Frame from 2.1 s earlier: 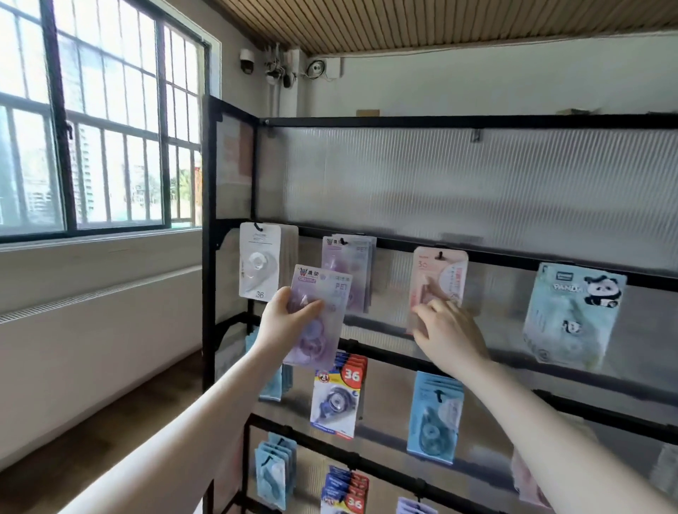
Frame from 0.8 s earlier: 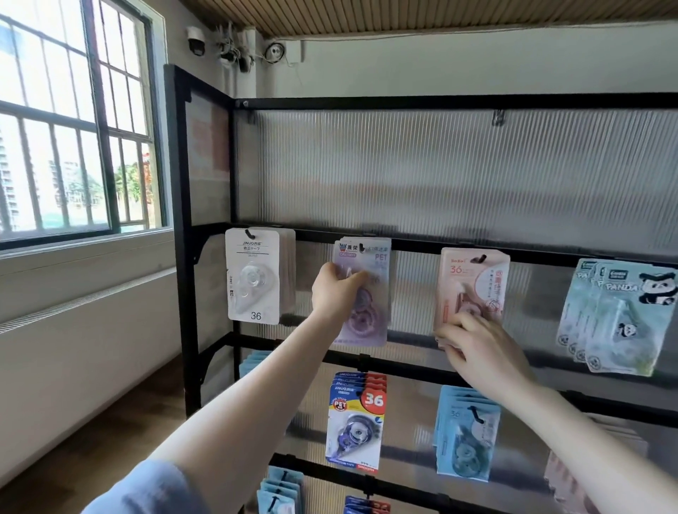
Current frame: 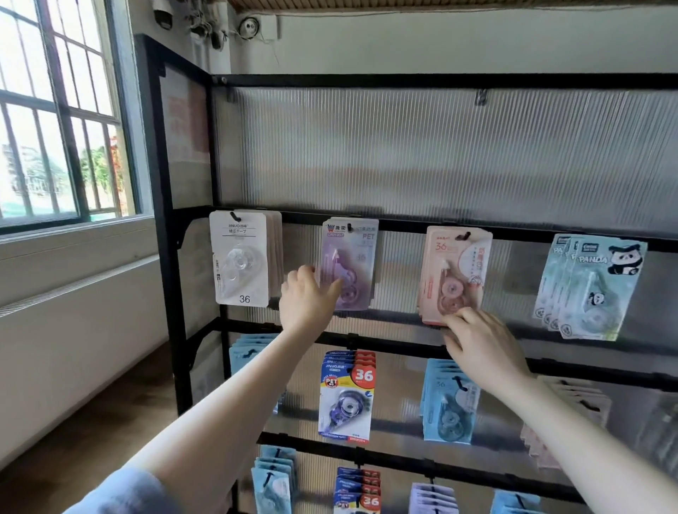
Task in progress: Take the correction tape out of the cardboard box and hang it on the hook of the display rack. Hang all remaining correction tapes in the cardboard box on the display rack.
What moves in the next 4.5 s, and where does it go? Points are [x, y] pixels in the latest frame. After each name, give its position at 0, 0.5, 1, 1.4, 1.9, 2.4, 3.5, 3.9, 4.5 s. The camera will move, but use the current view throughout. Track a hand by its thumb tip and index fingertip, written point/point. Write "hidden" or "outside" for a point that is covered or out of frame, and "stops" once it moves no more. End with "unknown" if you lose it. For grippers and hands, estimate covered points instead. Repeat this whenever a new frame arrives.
left hand: [338, 277]/[310, 270] [355, 367]/[323, 333] outside/[382, 486] outside outside outside outside outside outside
right hand: [450, 339]/[446, 324] [455, 399]/[459, 369] outside/[512, 502] outside outside outside outside outside outside

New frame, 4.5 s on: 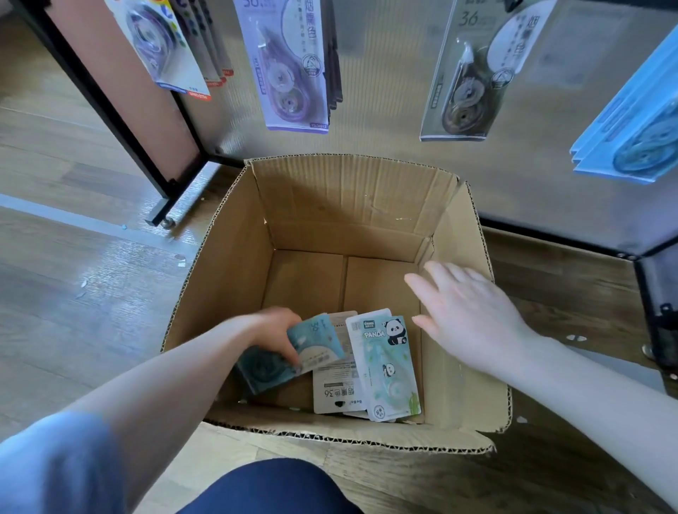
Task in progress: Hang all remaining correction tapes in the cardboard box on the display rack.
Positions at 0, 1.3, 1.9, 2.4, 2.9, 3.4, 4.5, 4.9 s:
blue correction tape pack: [291, 353] [285, 322] [283, 325] [286, 322] [287, 320] [295, 273] [462, 154] [611, 155]
green panda correction tape pack: [389, 368] [391, 375] [399, 367] [404, 365] [388, 359] [364, 300] [643, 200] outside
left hand: [304, 366]/[305, 343] [301, 326]/[291, 311] [299, 329]/[289, 314] [301, 327]/[292, 311] [303, 324]/[290, 309] [308, 272]/[298, 258] [486, 149]/[476, 130] [674, 146]/[657, 123]
right hand: [412, 315]/[411, 278] [393, 360]/[371, 366] [390, 368]/[379, 373] [423, 365]/[415, 370] [401, 356]/[394, 362] [379, 301]/[382, 292] [631, 181]/[656, 153] outside

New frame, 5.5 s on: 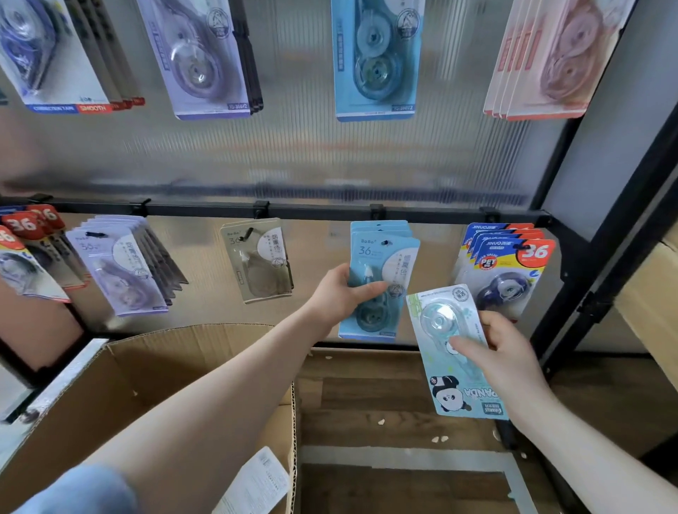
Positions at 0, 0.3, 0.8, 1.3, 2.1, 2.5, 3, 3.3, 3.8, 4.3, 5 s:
blue correction tape pack: [378, 288] [374, 285] [376, 264] stops
green panda correction tape pack: [456, 352] [459, 362] [446, 343] [395, 220] outside outside outside outside outside outside outside
left hand: [385, 284]/[375, 277] [381, 279]/[369, 274] [348, 268]/[331, 261] [201, 109]/[187, 104] unknown
right hand: [450, 337]/[457, 325] [453, 345]/[457, 331] [435, 323]/[437, 311] [367, 86]/[375, 70] unknown

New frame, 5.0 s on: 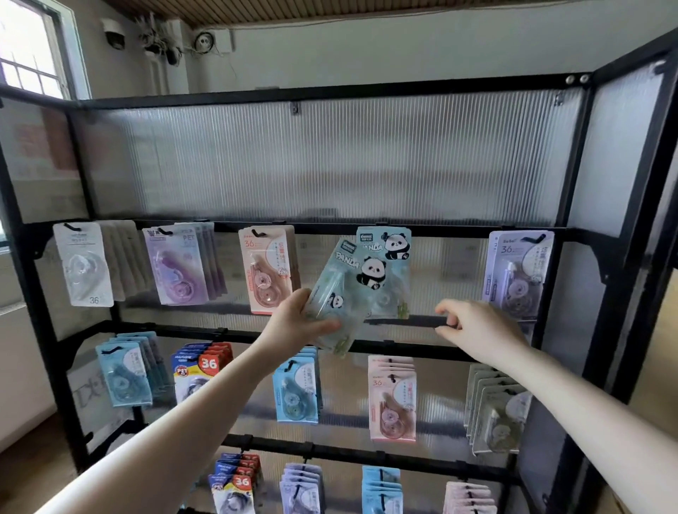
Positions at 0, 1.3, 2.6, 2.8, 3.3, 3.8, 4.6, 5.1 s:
green panda correction tape pack: [345, 296] [377, 277] [406, 271] [406, 271] hidden hidden hidden hidden
left hand: [338, 325]/[325, 311] [386, 297]/[369, 305] [223, 426]/[210, 405] [199, 464]/[190, 445] outside outside outside outside
right hand: [435, 322]/[432, 310] [449, 342]/[445, 331] [294, 401]/[297, 387] [264, 437]/[270, 418] outside outside outside outside

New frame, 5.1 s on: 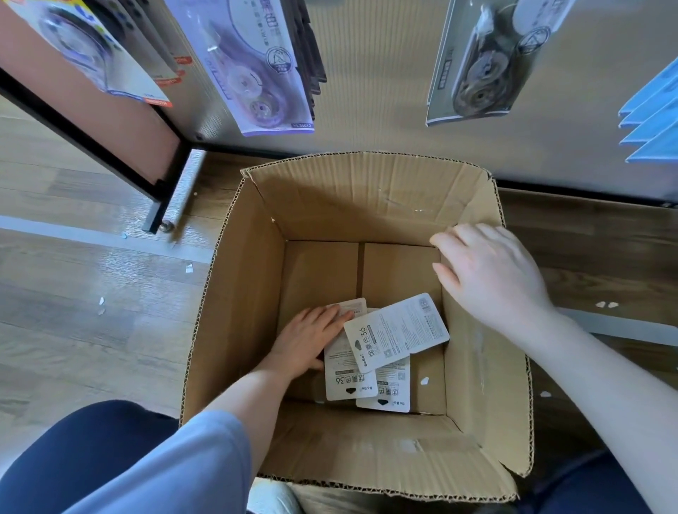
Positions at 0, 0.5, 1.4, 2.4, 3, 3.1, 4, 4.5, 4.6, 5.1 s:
olive-gray correction tape pack: [345, 355] [375, 354] [353, 319] [251, 277] [248, 272] [251, 270] [259, 234] [321, 188] [343, 167] [574, 17]
lavender correction tape pack: [396, 332] [396, 332] [396, 332] [396, 332] [368, 297] [368, 296] [371, 241] [525, 156] [599, 141] hidden
left hand: [328, 357]/[350, 302] [348, 343]/[359, 319] [323, 327]/[336, 323] [289, 297]/[291, 283] [290, 297]/[295, 279] [290, 297]/[294, 278] [300, 270]/[304, 253] [334, 251]/[346, 231] [343, 239]/[356, 220] [432, 177]/[449, 146]
right hand: [446, 262]/[450, 251] [445, 261]/[448, 250] [454, 270]/[456, 257] [389, 285]/[387, 266] [372, 317]/[368, 275] [377, 307]/[367, 273] [397, 238]/[401, 240] [482, 186]/[482, 183] [503, 176]/[503, 176] [605, 158]/[606, 154]

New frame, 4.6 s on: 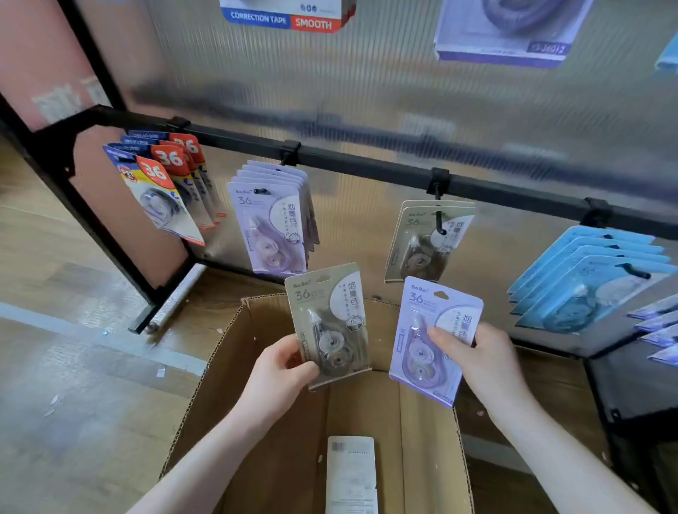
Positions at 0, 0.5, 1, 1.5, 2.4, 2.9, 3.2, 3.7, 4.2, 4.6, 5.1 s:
olive-gray correction tape pack: [328, 325] [414, 282] [438, 281] [434, 280] [426, 258] stops
lavender correction tape pack: [435, 340] [487, 347] [515, 353] [520, 358] [517, 356] [517, 362] [509, 359] [433, 335] [348, 312] [297, 277] [264, 246]
left hand: [318, 362]/[330, 348] [382, 328]/[394, 309] [407, 321]/[404, 313] [402, 316]/[397, 309] [390, 278]/[396, 270] [381, 268]/[386, 260] [376, 269]/[368, 251] [279, 331]/[267, 312] [229, 321]/[219, 301] [209, 322]/[198, 302] [201, 321]/[194, 305]
right hand: [431, 329]/[431, 329] [486, 328]/[486, 326] [515, 334]/[517, 334] [520, 339]/[520, 340] [515, 337]/[518, 338] [514, 341]/[519, 347] [509, 338]/[508, 346] [435, 308]/[449, 333] [343, 284]/[353, 297] [293, 238]/[310, 265] [264, 199]/[271, 222]

